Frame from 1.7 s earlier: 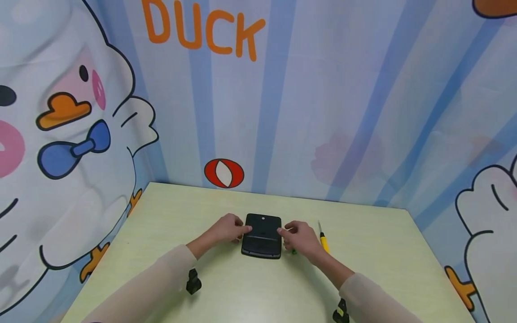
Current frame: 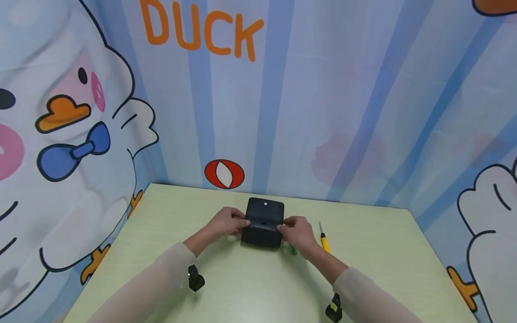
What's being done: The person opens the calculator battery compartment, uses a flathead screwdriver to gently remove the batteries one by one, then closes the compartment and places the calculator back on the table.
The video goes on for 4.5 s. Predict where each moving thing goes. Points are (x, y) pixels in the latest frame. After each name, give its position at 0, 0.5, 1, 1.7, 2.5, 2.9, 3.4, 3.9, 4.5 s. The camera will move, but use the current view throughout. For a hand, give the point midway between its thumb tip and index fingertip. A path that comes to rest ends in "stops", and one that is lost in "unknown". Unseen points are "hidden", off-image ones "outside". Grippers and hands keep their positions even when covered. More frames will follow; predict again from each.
black desktop calculator: (263, 223) (265, 216) (266, 213) (266, 207) (265, 209) (264, 212) (265, 212) (263, 219) (262, 224)
left hand: (248, 217) (250, 211) (249, 208) (247, 202) (246, 201) (246, 201) (246, 201) (246, 203) (246, 207)
right hand: (279, 219) (280, 215) (281, 213) (283, 209) (283, 209) (283, 210) (283, 210) (282, 211) (281, 216)

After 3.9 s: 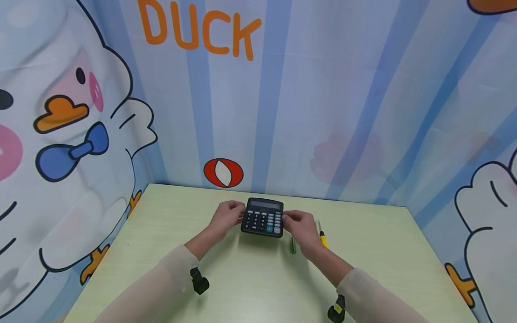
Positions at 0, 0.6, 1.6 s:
black desktop calculator: (263, 218) (261, 222) (261, 228)

